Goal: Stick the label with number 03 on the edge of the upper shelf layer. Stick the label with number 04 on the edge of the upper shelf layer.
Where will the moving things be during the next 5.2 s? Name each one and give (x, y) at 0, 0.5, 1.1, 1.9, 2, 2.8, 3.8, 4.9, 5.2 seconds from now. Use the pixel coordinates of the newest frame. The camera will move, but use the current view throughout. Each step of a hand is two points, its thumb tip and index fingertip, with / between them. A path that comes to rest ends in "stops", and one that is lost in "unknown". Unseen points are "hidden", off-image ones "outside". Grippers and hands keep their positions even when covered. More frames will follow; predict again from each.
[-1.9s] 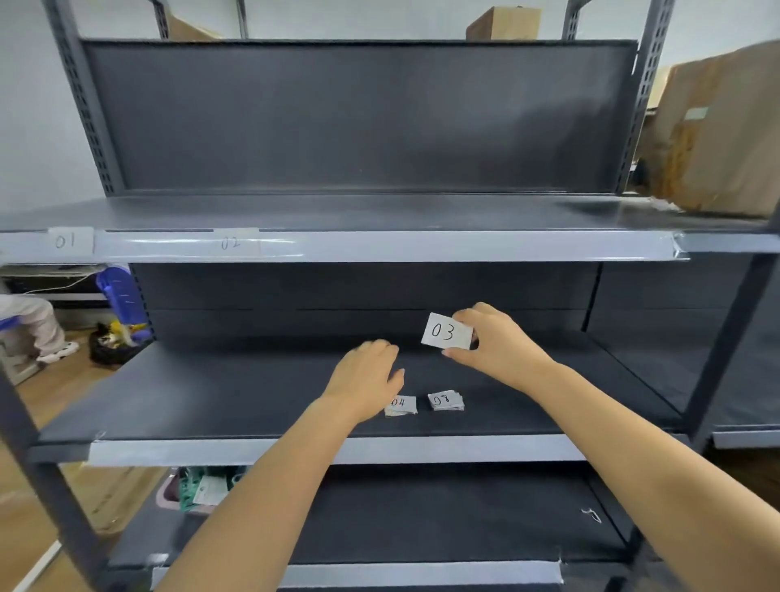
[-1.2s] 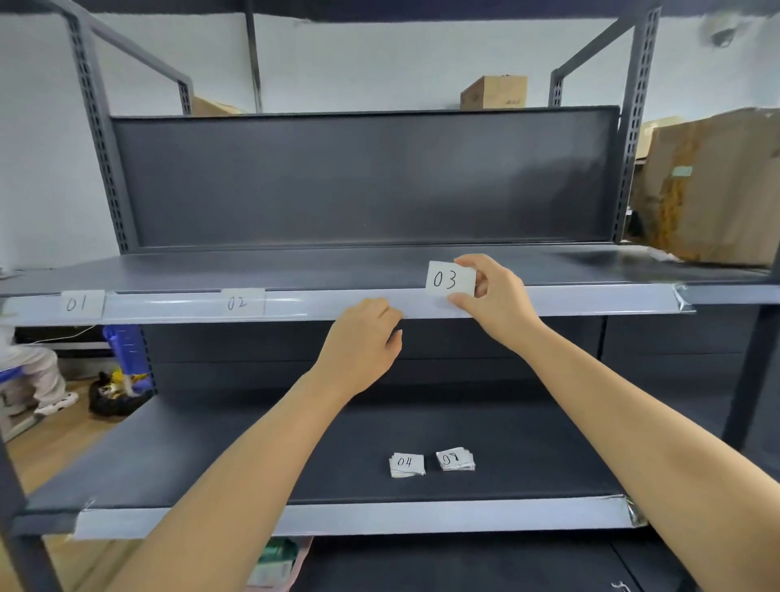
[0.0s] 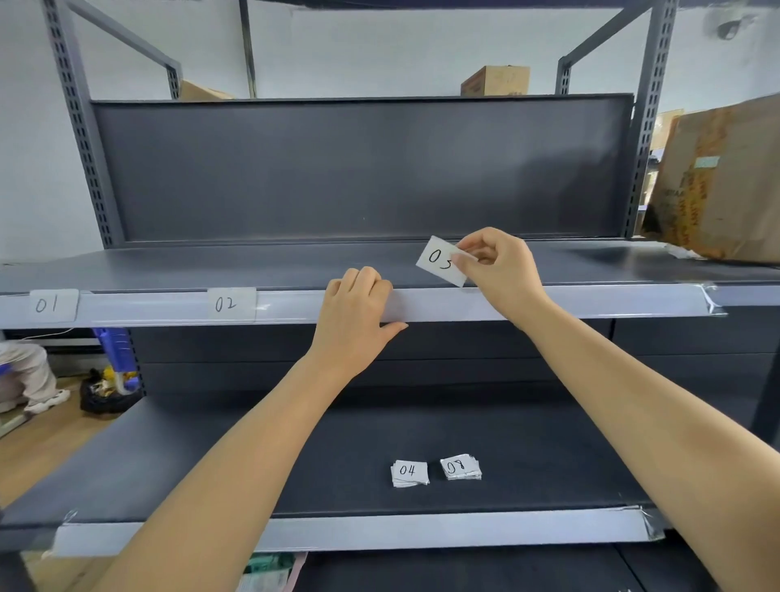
white paper label 03: (445, 261) (417, 258) (423, 294) (424, 303) stops
white paper label 04: (411, 471) (411, 471) (411, 471) (411, 471) (411, 471) (411, 471) (411, 471) (414, 461) (432, 455)
left hand: (397, 334)/(379, 303) (397, 333)/(379, 300) (397, 330)/(378, 298) (397, 327)/(378, 295) (397, 329)/(378, 296) (399, 401)/(394, 365) (378, 464)/(370, 452) (370, 455)/(361, 445) (390, 457)/(380, 446)
right hand: (457, 250)/(457, 247) (427, 254)/(432, 250) (431, 278)/(423, 279) (470, 286)/(423, 280) (470, 288)/(423, 280) (458, 368)/(439, 332) (413, 473)/(418, 451) (417, 474)/(424, 457) (437, 468)/(441, 449)

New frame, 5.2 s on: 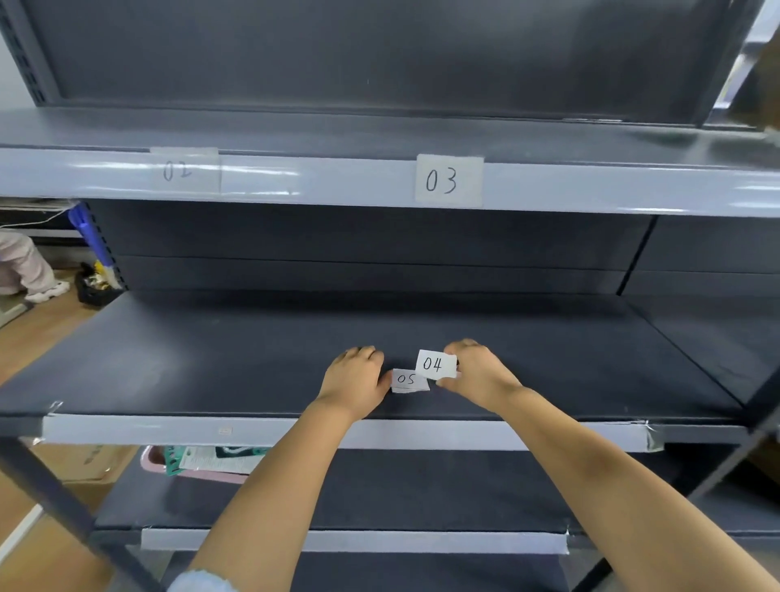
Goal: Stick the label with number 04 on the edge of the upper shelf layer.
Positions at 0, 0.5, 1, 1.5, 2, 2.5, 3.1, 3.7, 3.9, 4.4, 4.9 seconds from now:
white paper label 04: (436, 365) (573, 343) (772, 248) outside outside outside (741, 140) (728, 175) (726, 178) (722, 187) (719, 188)
left hand: (390, 365)/(379, 354) (513, 356)/(492, 341) (677, 288)/(632, 271) (674, 250)/(657, 198) (721, 197)/(689, 156) (716, 202)/(689, 167) (712, 203)/(690, 159) (680, 223)/(666, 181) (676, 232)/(657, 192) (691, 214)/(662, 178) (670, 235)/(654, 202)
right hand: (440, 379)/(446, 359) (572, 361)/(575, 325) (759, 275)/outside outside outside outside (770, 128)/(763, 127) (750, 148)/(728, 151) (750, 151)/(726, 155) outside/(729, 151) (779, 192)/(730, 182)

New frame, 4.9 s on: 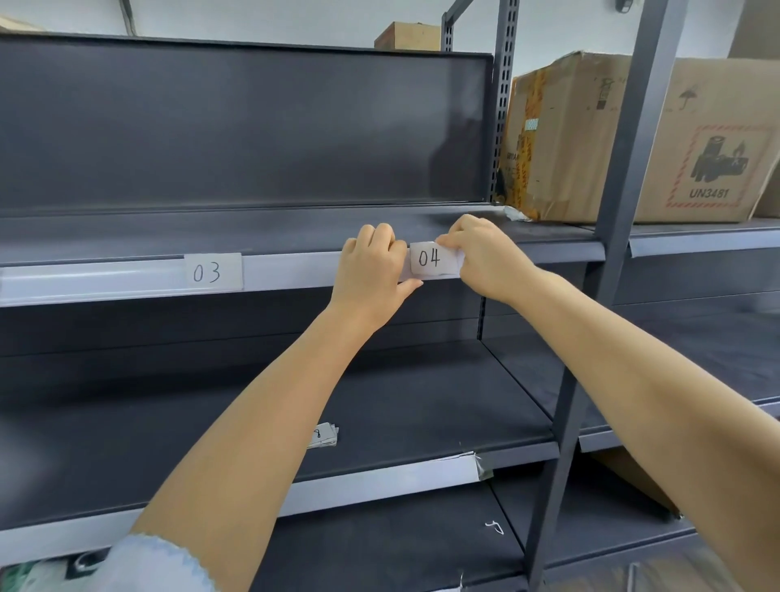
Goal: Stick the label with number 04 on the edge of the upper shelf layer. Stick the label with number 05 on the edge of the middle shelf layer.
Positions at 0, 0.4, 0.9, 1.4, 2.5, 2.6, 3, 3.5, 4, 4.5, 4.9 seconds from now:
white paper label 05: hidden hidden hidden (252, 454) (252, 438) (250, 433) (248, 417) (216, 457) (62, 508) outside outside
left hand: (410, 295)/(387, 273) (405, 291)/(391, 270) (318, 393)/(317, 372) (242, 464)/(237, 450) (214, 419)/(211, 415) (218, 416)/(216, 411) (234, 411)/(234, 404) (182, 450)/(179, 451) (25, 524)/(30, 517) outside outside
right hand: (468, 259)/(445, 253) (452, 280)/(442, 238) (358, 369)/(346, 333) (332, 452)/(334, 437) (255, 453)/(269, 434) (254, 447)/(267, 430) (252, 428)/(271, 414) (219, 465)/(242, 446) (74, 523)/(101, 490) outside outside

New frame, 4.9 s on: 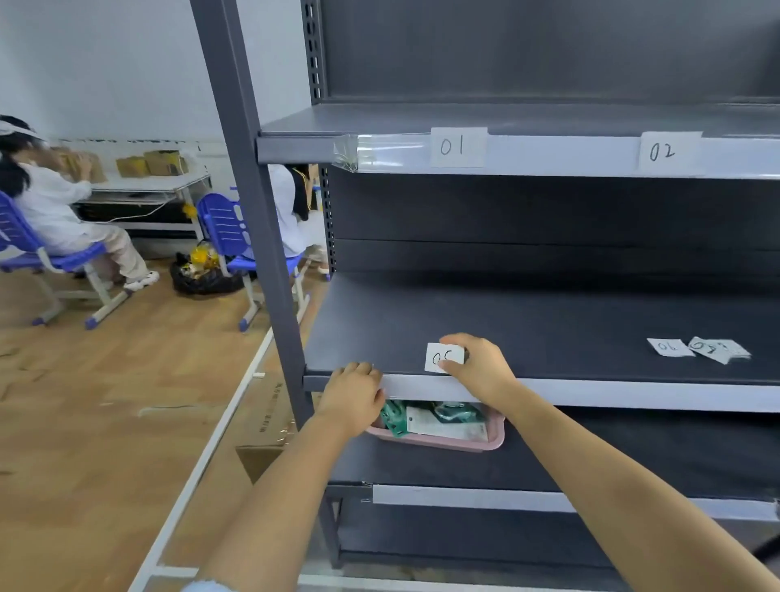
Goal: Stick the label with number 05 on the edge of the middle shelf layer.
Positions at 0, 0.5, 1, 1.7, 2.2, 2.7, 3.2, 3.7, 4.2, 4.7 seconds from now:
white paper label 05: (445, 358) (441, 356) (439, 357) (409, 355) (408, 374) (407, 382) stops
left hand: (381, 381)/(376, 368) (391, 389)/(385, 355) (403, 394)/(397, 359) (392, 392)/(393, 376) (389, 382)/(391, 368) (379, 379)/(385, 380) (375, 379)/(385, 376) (379, 375)/(382, 378) (442, 385)/(434, 380) (585, 399)/(568, 396)
right hand: (442, 359)/(439, 339) (448, 354)/(441, 342) (446, 355)/(438, 344) (420, 356)/(414, 356) (423, 365)/(415, 369) (440, 372)/(432, 382) (427, 371)/(419, 378) (437, 382)/(411, 369) (479, 397)/(471, 375) (623, 414)/(614, 386)

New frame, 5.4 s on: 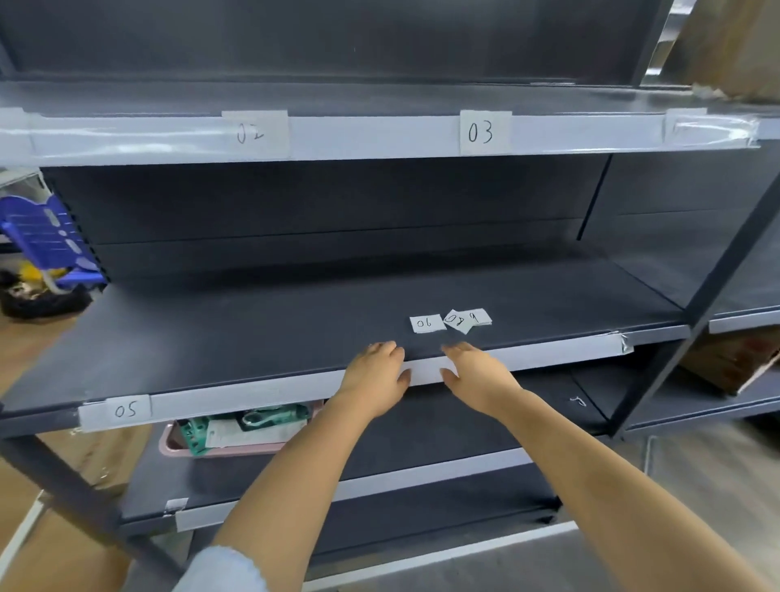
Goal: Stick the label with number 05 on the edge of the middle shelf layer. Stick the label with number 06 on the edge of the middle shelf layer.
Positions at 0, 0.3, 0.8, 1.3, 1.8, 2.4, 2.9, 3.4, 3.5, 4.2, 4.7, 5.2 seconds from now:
white paper label 06: (427, 323) (427, 323) (424, 323) (422, 325) (421, 315) (408, 318) (355, 389) (281, 379) (274, 376) (300, 374) (291, 371) (294, 368)
left hand: (407, 365)/(397, 359) (395, 327)/(385, 326) (384, 307)/(376, 304) (386, 306)/(378, 305) (381, 307)/(372, 309) (372, 317)/(364, 313) (306, 407)/(296, 402) (227, 403)/(220, 400) (219, 398)/(215, 389) (258, 393)/(249, 361) (259, 399)/(251, 364) (258, 403)/(253, 378)
right hand: (443, 365)/(442, 340) (430, 334)/(432, 312) (424, 326)/(422, 309) (419, 330)/(426, 315) (423, 318)/(422, 303) (405, 324)/(410, 307) (354, 399)/(366, 398) (278, 392)/(289, 374) (272, 390)/(283, 371) (298, 385)/(308, 376) (288, 381)/(299, 367) (306, 373)/(292, 351)

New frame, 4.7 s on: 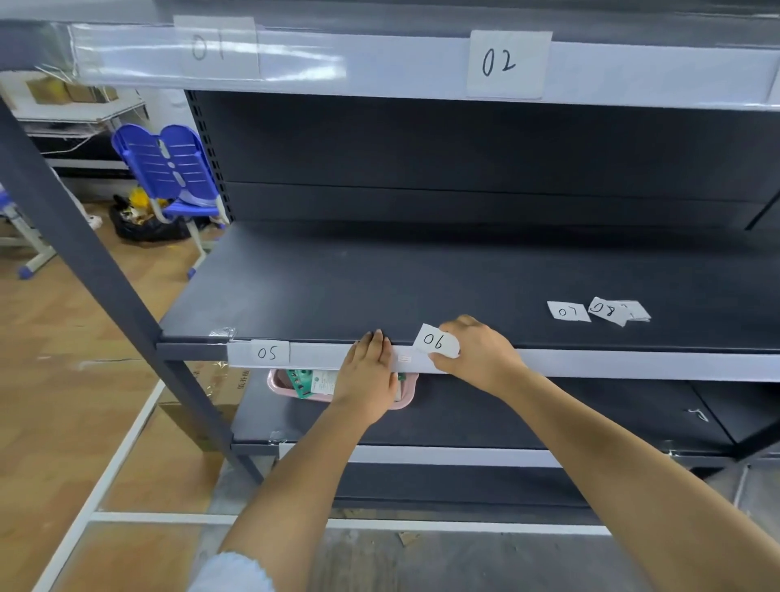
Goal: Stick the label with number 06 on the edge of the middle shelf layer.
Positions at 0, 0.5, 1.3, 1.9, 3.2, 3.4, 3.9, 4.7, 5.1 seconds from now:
white paper label 06: (436, 342) (436, 338) (406, 336) (409, 357) stops
left hand: (395, 363)/(386, 326) (395, 368)/(388, 341) (388, 362)/(383, 342) (386, 360)/(385, 341) (395, 353)/(394, 340) (427, 345)/(424, 332) (521, 347)/(510, 338) (553, 315)/(533, 309) (553, 312)/(534, 307)
right hand: (434, 352)/(440, 338) (447, 345)/(432, 319) (415, 332)/(415, 330) (426, 341)/(413, 347) (454, 340)/(443, 318) (479, 340)/(480, 320) (553, 353)/(558, 331) (581, 314)/(576, 286) (581, 317)/(573, 296)

